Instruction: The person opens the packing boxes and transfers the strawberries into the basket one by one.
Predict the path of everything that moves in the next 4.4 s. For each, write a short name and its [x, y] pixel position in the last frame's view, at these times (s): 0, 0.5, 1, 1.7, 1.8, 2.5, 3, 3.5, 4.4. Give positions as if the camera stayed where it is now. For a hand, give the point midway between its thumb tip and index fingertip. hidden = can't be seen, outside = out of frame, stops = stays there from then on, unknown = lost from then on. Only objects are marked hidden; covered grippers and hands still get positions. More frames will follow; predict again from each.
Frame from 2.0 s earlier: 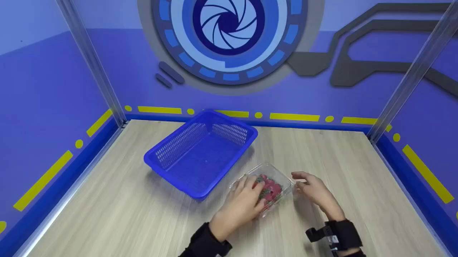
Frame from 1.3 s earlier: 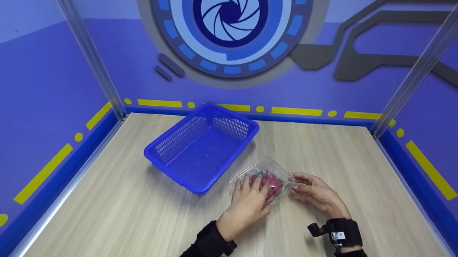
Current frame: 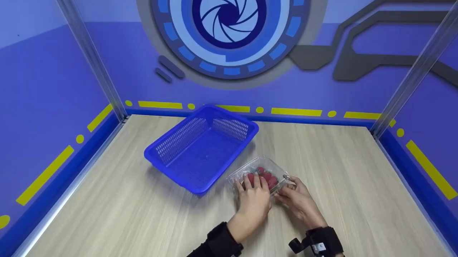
clear plastic clamshell box: [260, 181] [261, 180] [261, 179] [260, 190] [260, 190] [275, 183] [285, 183] [284, 182] [258, 186]
left hand: [268, 187] [266, 182] [267, 182] [249, 171] [245, 169] [248, 166] [253, 181] [251, 161] [164, 159]
right hand: [284, 184] [282, 186] [283, 186] [285, 186] [286, 186] [316, 176] [331, 177] [331, 177] [323, 179]

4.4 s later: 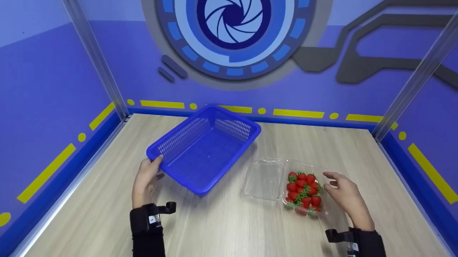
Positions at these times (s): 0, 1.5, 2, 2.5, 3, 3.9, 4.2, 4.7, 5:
red strawberry: hidden hidden hidden [284, 174] [246, 137] [206, 131] [207, 130] [205, 139] [203, 184]
right hand: [326, 181] [286, 188] [285, 186] [285, 182] [249, 143] [211, 138] [211, 138] [210, 138] [217, 136]

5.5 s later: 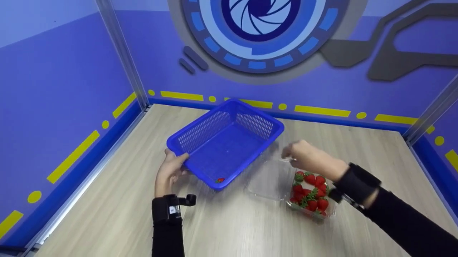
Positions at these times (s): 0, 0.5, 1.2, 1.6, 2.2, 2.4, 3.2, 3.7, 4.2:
red strawberry: [307, 192] [307, 192] [307, 190] [307, 189] hidden hidden [317, 163] [317, 165] [299, 165]
right hand: [287, 164] [310, 197] [311, 196] [310, 196] [309, 197] [309, 197] [315, 170] [315, 168] [295, 168]

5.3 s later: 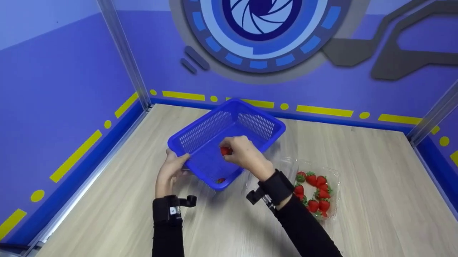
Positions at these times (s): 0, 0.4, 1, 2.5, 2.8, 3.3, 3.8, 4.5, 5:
red strawberry: [225, 151] [190, 161] stops
red strawberry: [298, 190] [298, 190] [298, 190] [300, 186] [300, 186] [299, 185] [303, 182] [315, 151] [310, 154]
right hand: [226, 156] [226, 154] [262, 158] [299, 192] [297, 190] [297, 190] [299, 188] [311, 156] [307, 158]

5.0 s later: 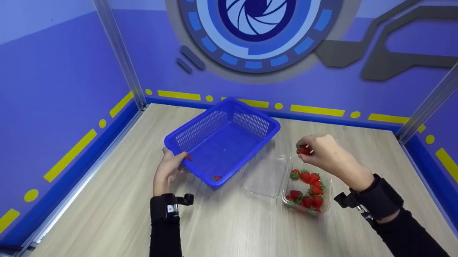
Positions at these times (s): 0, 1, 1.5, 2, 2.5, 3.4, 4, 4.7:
red strawberry: [304, 151] [232, 152] [220, 153] [218, 151] [196, 161] stops
right hand: [301, 155] [230, 158] [218, 158] [217, 156] [221, 154] [292, 177] [296, 198] [295, 194]

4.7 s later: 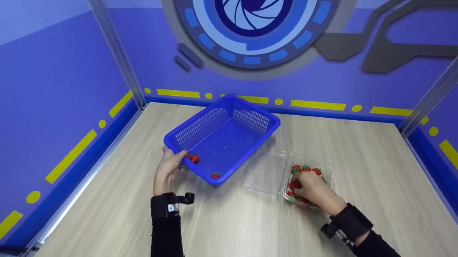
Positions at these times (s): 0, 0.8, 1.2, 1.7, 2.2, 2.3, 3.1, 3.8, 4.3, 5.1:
red strawberry: [295, 185] [296, 181] [302, 171] [309, 155] [307, 153] [307, 154] [235, 155] [218, 160] [217, 175] [217, 175]
right hand: [297, 190] [297, 187] [302, 176] [308, 161] [307, 159] [307, 159] [237, 160] [219, 166] [219, 165] [244, 166]

